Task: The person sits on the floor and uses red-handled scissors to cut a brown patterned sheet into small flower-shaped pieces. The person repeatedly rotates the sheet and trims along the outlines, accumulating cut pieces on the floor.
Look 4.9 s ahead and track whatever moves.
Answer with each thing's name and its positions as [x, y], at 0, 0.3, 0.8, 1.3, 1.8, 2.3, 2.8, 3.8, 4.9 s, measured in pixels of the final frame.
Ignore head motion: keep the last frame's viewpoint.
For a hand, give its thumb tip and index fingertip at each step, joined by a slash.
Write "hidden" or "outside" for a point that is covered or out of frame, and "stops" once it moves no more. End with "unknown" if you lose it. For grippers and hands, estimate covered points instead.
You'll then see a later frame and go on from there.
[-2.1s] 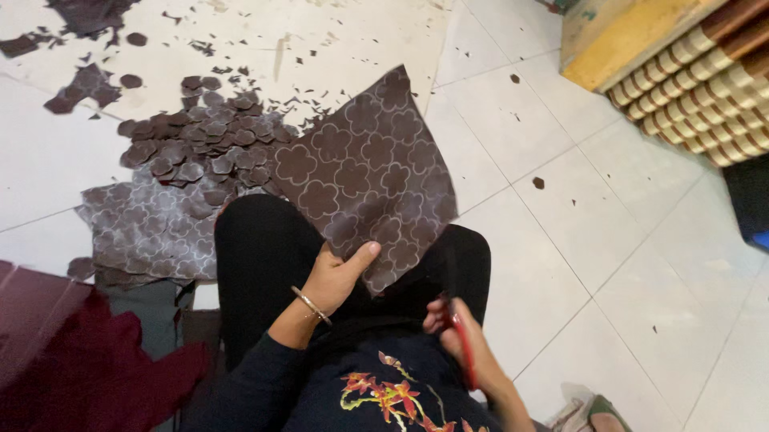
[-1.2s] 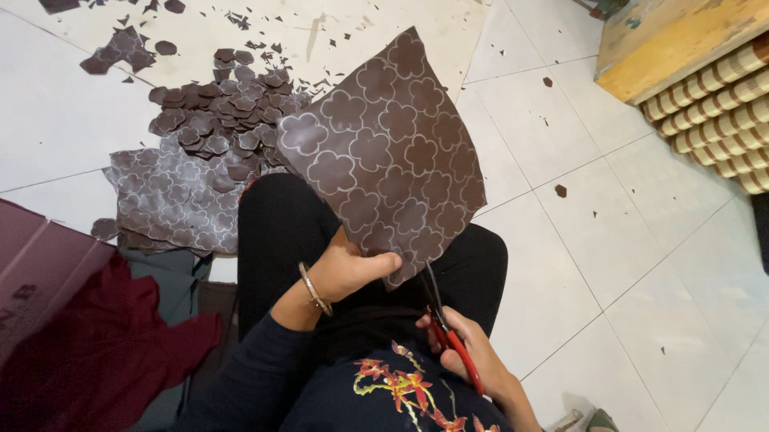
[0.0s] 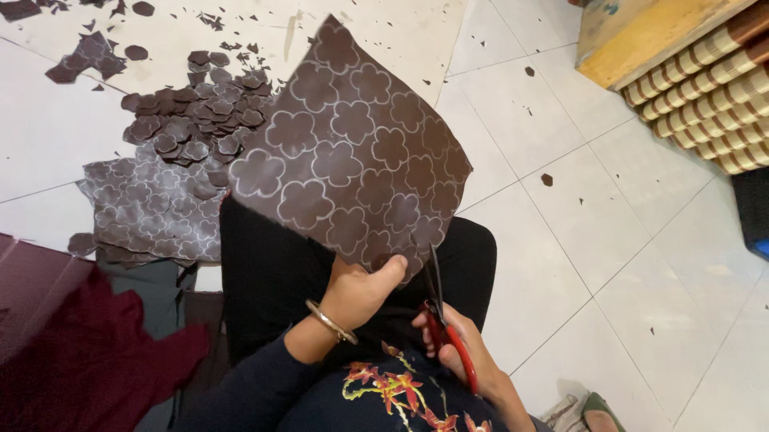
red-handled scissors: [441, 318] [444, 322] [449, 327] [450, 325] [450, 322] [452, 321] [452, 320] [459, 322] [473, 326]
brown flower-patterned sheet: [352, 156] [351, 154] [352, 161] [354, 162] [337, 158] [337, 159] [349, 164] [361, 166] [389, 162]
left hand: [401, 260]/[404, 246] [409, 271]/[411, 265] [415, 276]/[413, 256] [415, 273]/[414, 256] [416, 270]/[412, 256] [419, 279]/[415, 259] [426, 287]/[427, 269] [424, 291]/[425, 270] [420, 300]/[421, 265]
right hand: [449, 346]/[419, 326] [455, 357]/[423, 330] [471, 365]/[437, 342] [472, 365]/[433, 340] [480, 358]/[433, 336] [487, 355]/[432, 336] [489, 361]/[438, 340] [495, 365]/[459, 343] [510, 366]/[482, 345]

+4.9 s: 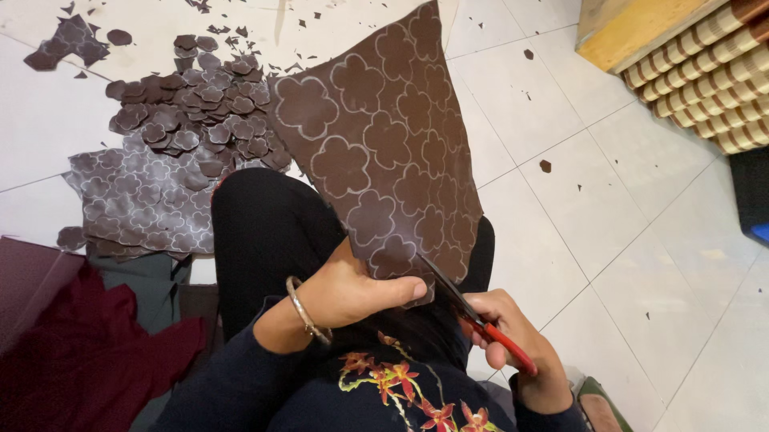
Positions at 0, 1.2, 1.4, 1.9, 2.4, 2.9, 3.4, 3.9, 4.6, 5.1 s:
red-handled scissors: [471, 314] [463, 317] [465, 321] [467, 319] [466, 319] [463, 320] [463, 319] [464, 324] [464, 330] [475, 348]
brown flower-patterned sheet: [384, 150] [409, 148] [411, 149] [413, 146] [410, 152] [417, 159] [427, 165] [439, 178] [452, 188] [430, 180]
left hand: [417, 290]/[419, 255] [413, 266]/[421, 231] [417, 273]/[424, 237] [422, 269]/[431, 230] [426, 276]/[430, 237] [431, 279]/[434, 247] [435, 287]/[441, 249] [439, 299]/[449, 256] [439, 309]/[452, 261] [424, 256]/[435, 231]
right hand: [507, 354]/[479, 333] [497, 359]/[464, 342] [506, 359]/[467, 346] [511, 354]/[469, 352] [508, 350]/[471, 350] [496, 338]/[451, 335] [498, 341]/[455, 343] [500, 351]/[450, 349] [492, 353]/[455, 358] [488, 351]/[451, 351]

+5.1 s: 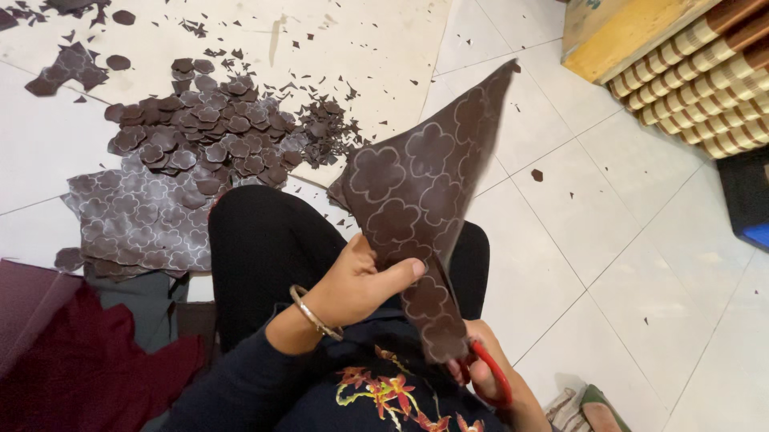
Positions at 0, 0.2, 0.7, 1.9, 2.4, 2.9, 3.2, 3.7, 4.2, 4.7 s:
red-handled scissors: [473, 358] [479, 358] [485, 357] [469, 341] stops
brown flower-patterned sheet: [423, 192] [439, 198] [444, 200] [430, 212] [441, 218] [448, 225] [431, 225] [437, 219] [440, 225] [447, 229]
left hand: [419, 267]/[429, 242] [425, 281]/[433, 252] [425, 284]/[436, 258] [425, 274]/[431, 252] [425, 280]/[430, 247] [432, 288]/[439, 256] [426, 269]/[435, 254] [426, 265]/[437, 249] [432, 275]/[443, 257] [434, 281]/[442, 260]
right hand: [486, 360]/[450, 362] [497, 368]/[451, 366] [497, 369]/[460, 364] [487, 363]/[441, 358] [493, 368]/[440, 357] [490, 368]/[436, 356] [486, 365]/[435, 354] [490, 363]/[441, 356] [488, 365]/[431, 341] [484, 357]/[434, 346]

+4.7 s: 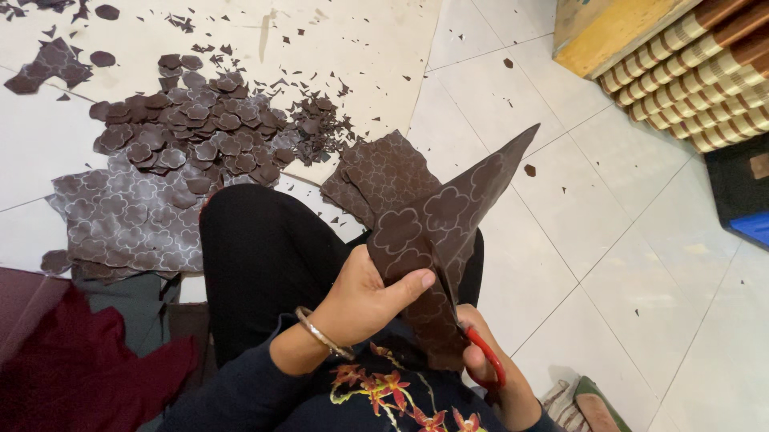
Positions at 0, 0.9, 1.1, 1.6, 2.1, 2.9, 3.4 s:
red-handled scissors: [466, 334] [463, 332] [459, 326] [455, 322] [443, 306] [413, 290] [406, 288]
brown flower-patterned sheet: [442, 226] [448, 232] [458, 235] [456, 233] [443, 229] [407, 227] [408, 232]
left hand: [430, 278]/[438, 257] [435, 285]/[440, 277] [435, 291]/[445, 273] [432, 290]/[439, 277] [421, 283]/[425, 273] [395, 270]/[396, 258] [387, 271]/[393, 236]
right hand: [480, 353]/[430, 342] [481, 353]/[427, 345] [479, 351]/[425, 333] [476, 339]/[421, 332] [463, 320]/[412, 307] [421, 286]/[411, 316] [413, 283]/[399, 303]

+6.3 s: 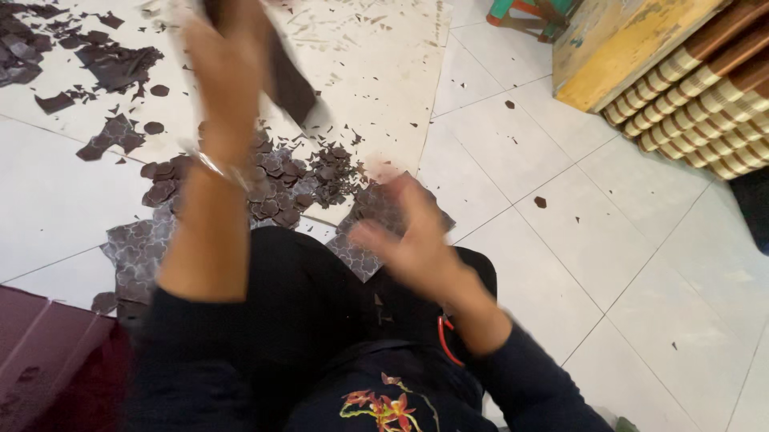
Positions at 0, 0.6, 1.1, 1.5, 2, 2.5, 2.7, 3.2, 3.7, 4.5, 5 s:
red-handled scissors: [447, 336] [447, 336] [447, 336] [447, 336] [447, 336] [445, 311] stops
brown flower-patterned strip: [274, 66] [507, 127] [629, 140] [673, 143] [451, 268] [384, 280] [383, 278] [385, 291] [379, 280] [384, 283] [383, 285]
left hand: outside [613, 369]/[585, 354] [589, 390]/[587, 357] [572, 385]/[570, 388] [433, 299]/[436, 282] [379, 267]/[382, 257] [384, 276]/[385, 249] [379, 270]/[380, 253] [369, 255]/[390, 263] [383, 266]/[394, 261] [373, 259]/[391, 268]
right hand: [357, 233]/[374, 185] [491, 120]/[507, 129] [659, 117]/[646, 122] [696, 128]/[683, 118] [454, 275]/[456, 253] [449, 333]/[458, 312] [452, 337]/[460, 313] [452, 334]/[465, 310] [450, 336]/[473, 323] stops

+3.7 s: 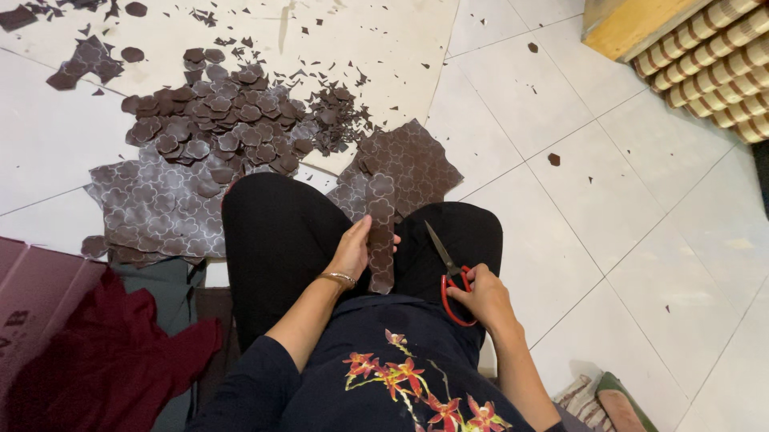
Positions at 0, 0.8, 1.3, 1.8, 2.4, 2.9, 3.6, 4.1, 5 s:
red-handled scissors: [452, 272] [451, 272] [450, 270] [449, 270] [449, 271] [483, 253] [486, 246] [439, 274] [418, 288]
brown flower-patterned strip: [381, 234] [386, 237] [385, 239] [383, 237] [369, 214] [377, 217] [368, 246] [351, 240] [357, 250]
left hand: [372, 208]/[393, 217] [386, 220]/[397, 216] [375, 213]/[394, 222] [380, 218]/[396, 224] [366, 207]/[366, 195] [383, 225]/[369, 193] [417, 251]/[424, 227] [400, 234]/[395, 202] [409, 246]/[397, 213]
right hand: [449, 291]/[472, 280] [450, 294]/[474, 282] [450, 293]/[473, 283] [450, 293]/[474, 283] [451, 287]/[470, 279] [461, 273]/[459, 262] [446, 263]/[459, 249] [440, 289]/[424, 272] [434, 320]/[410, 275]

